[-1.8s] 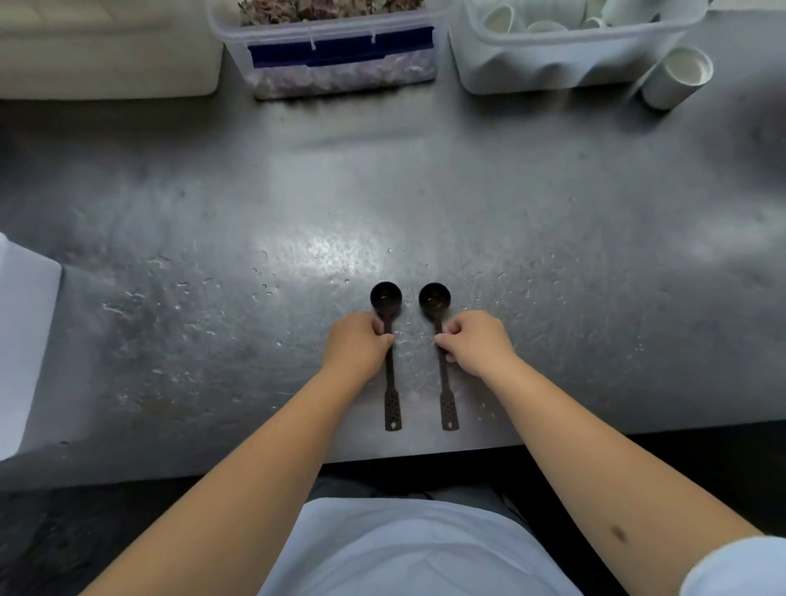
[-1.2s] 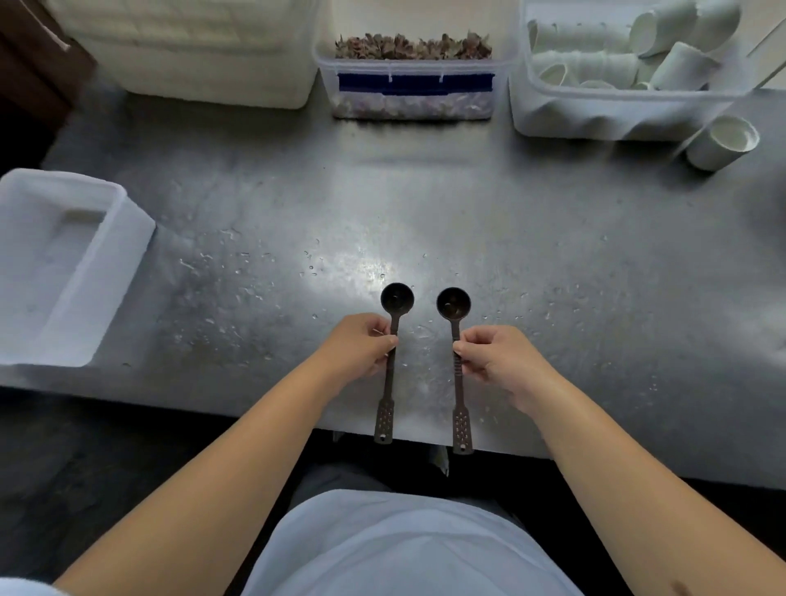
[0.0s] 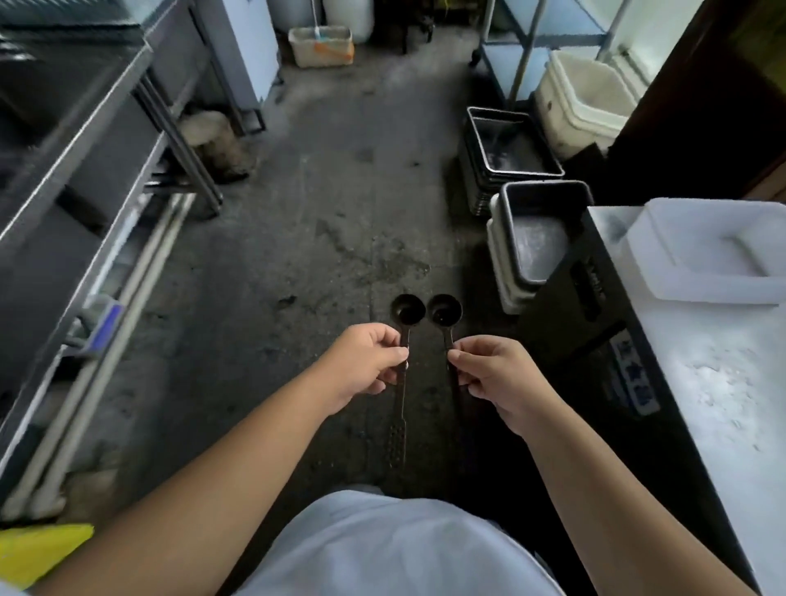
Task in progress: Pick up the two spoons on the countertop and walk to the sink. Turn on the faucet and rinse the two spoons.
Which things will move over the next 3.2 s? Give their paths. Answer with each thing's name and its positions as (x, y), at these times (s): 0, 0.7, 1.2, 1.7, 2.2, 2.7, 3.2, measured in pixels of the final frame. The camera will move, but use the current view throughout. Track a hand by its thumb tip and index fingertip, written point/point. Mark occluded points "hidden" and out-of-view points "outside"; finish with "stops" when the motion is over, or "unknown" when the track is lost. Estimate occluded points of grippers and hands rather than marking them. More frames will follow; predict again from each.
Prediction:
dark brown long-handled measuring spoon: (404, 379) (191, 292) (90, 261) outside outside outside outside
dark brown long-handled measuring spoon: (454, 377) (224, 262) (111, 233) outside outside outside outside
left hand: (406, 351)/(405, 351) (178, 274)/(175, 272) (69, 252)/(62, 247) outside outside outside outside
right hand: (447, 355)/(446, 361) (208, 253)/(206, 256) (94, 231)/(93, 236) outside outside outside (8, 273)/outside

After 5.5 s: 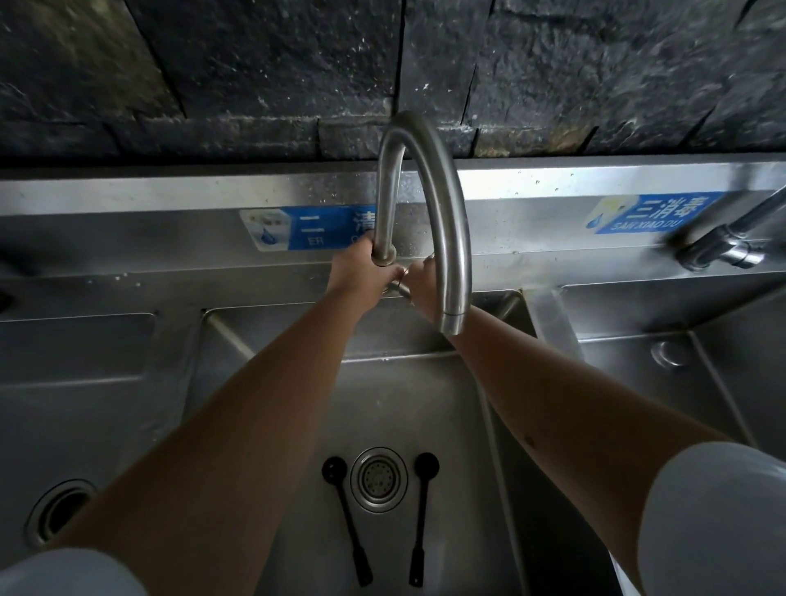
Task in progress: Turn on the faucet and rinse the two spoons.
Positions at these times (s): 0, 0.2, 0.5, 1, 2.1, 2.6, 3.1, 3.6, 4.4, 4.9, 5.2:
dark brown long-handled measuring spoon: (421, 516) (421, 516) (421, 516) (421, 516) (421, 525) (434, 549) (457, 560) (457, 565) (420, 425) (437, 518) (456, 581)
left hand: (398, 265)/(391, 254) (399, 265)/(394, 249) (399, 268)/(386, 253) (405, 395)/(423, 405) (418, 510)/(426, 519) (439, 495)/(444, 487) (433, 492)/(438, 505) (428, 489)/(443, 499) (417, 395)/(435, 399) (445, 480)/(447, 489) (442, 523)/(440, 500)

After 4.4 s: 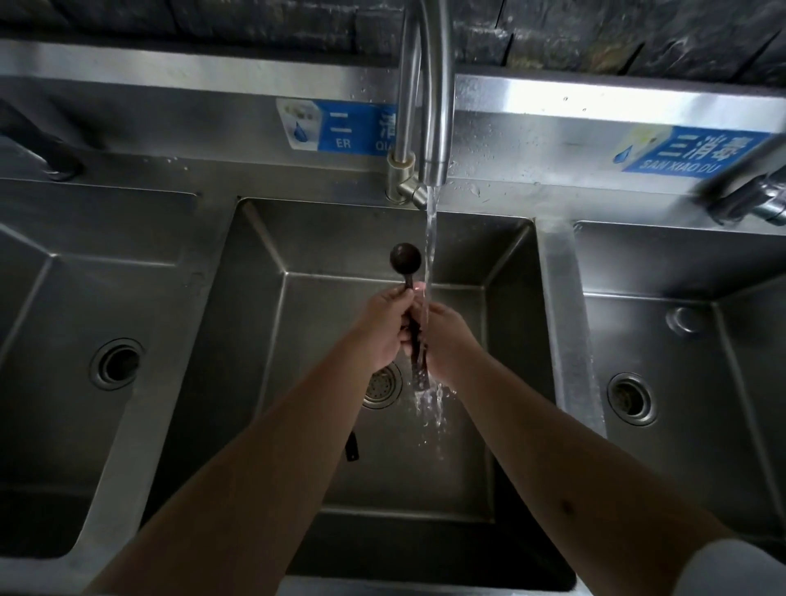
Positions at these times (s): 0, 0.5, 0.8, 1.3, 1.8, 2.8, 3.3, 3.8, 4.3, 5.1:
dark brown long-handled measuring spoon: (413, 317) (416, 397) (424, 450) (418, 368) (426, 316) (506, 459) (677, 463) (610, 460) (600, 459) (610, 429)
left hand: (414, 292)/(430, 298) (428, 369)/(428, 375) (420, 405)/(423, 391) (416, 356)/(428, 358) (425, 321)/(432, 299) (504, 439)/(517, 438) (683, 446)/(687, 439) (621, 454)/(617, 448) (615, 446)/(596, 438) (429, 350)/(430, 342)
right hand: (407, 303)/(393, 308) (409, 385)/(396, 387) (416, 438)/(402, 442) (416, 365)/(398, 363) (421, 314)/(409, 311) (498, 465)/(489, 454) (683, 464)/(685, 457) (620, 458)/(629, 465) (613, 452)/(618, 465) (442, 358)/(435, 338)

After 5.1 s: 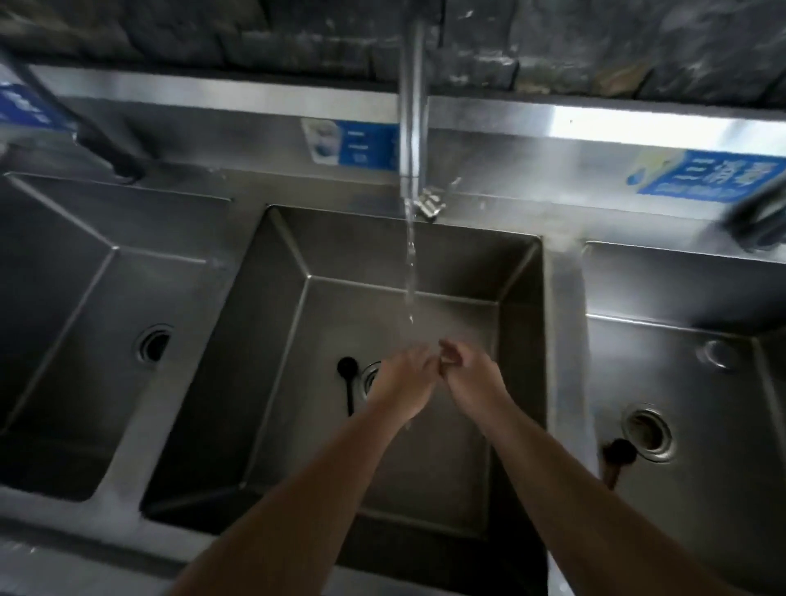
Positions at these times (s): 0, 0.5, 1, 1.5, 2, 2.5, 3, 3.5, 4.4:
dark brown long-handled measuring spoon: (350, 404) (349, 405) (366, 421) (418, 446) (418, 444) (407, 436) (413, 342) (408, 346) (412, 444)
left hand: (425, 354)/(429, 347) (342, 390)/(339, 388) (372, 401)/(371, 405) (414, 415)/(416, 426) (404, 400)/(411, 397) (401, 393)/(420, 401) (413, 318)/(428, 321) (418, 322)/(423, 318) (418, 429)/(423, 424)
right hand: (436, 363)/(434, 344) (358, 395)/(359, 403) (364, 416)/(361, 417) (412, 423)/(403, 429) (407, 427)/(407, 430) (395, 425)/(399, 423) (412, 352)/(408, 344) (401, 348)/(402, 344) (413, 441)/(396, 433)

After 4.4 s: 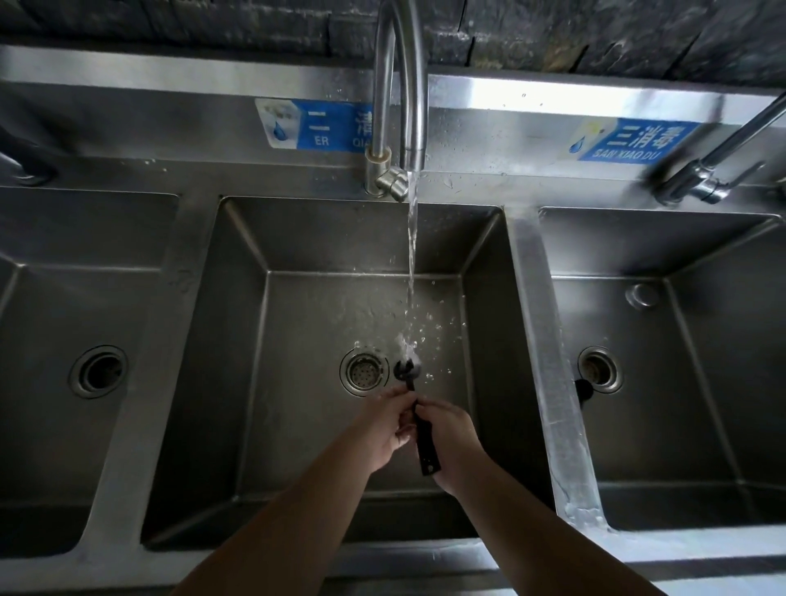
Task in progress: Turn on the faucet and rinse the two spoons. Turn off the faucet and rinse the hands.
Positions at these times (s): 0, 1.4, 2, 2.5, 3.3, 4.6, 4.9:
dark brown long-handled measuring spoon: (418, 415) (636, 402) (555, 414) (589, 408) stops
left hand: (417, 402)/(421, 396) (622, 390)/(626, 385) (547, 410)/(544, 406) (615, 363)/(589, 344) (403, 316)/(372, 308) (396, 199)/(388, 150) (377, 202)/(391, 148)
right hand: (416, 413)/(401, 408) (619, 407)/(617, 404) (555, 416)/(552, 426) (617, 382)/(606, 380) (399, 345)/(399, 314) (398, 192)/(418, 171) (392, 199)/(406, 174)

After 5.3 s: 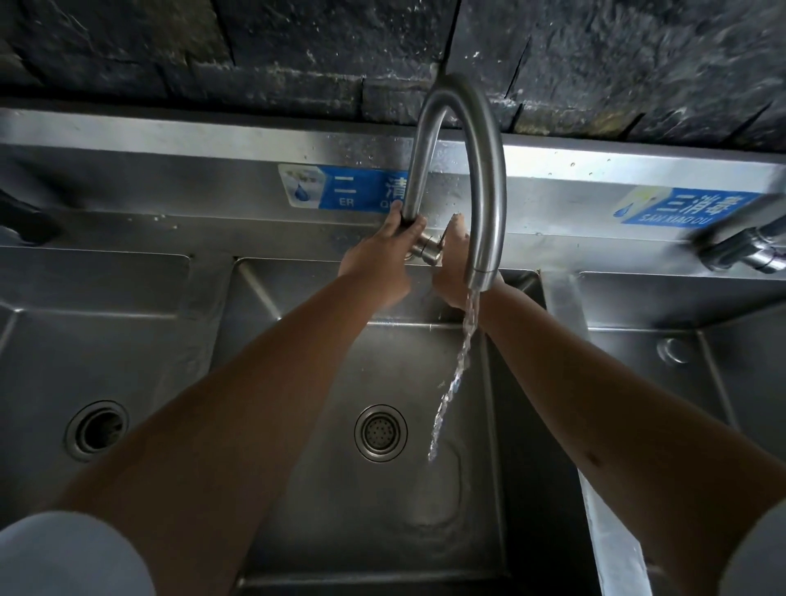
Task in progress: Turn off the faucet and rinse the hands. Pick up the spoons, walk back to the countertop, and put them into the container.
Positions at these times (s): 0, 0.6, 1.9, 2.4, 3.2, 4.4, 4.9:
dark brown long-handled measuring spoon: (635, 502) (635, 502) (635, 502) (635, 502) (568, 483) (745, 530) (741, 574)
dark brown long-handled measuring spoon: (636, 500) (636, 500) (636, 500) (636, 500) (606, 499) outside outside
left hand: (391, 279)/(423, 214) (428, 339)/(425, 279) (636, 545)/(581, 437) (733, 535)/(696, 477) (585, 478)/(577, 476) (781, 518)/outside outside/(783, 551)
right hand: (439, 265)/(446, 230) (460, 343)/(440, 283) (616, 559)/(633, 457) (710, 532)/(706, 500) (610, 490)/(608, 488) outside outside

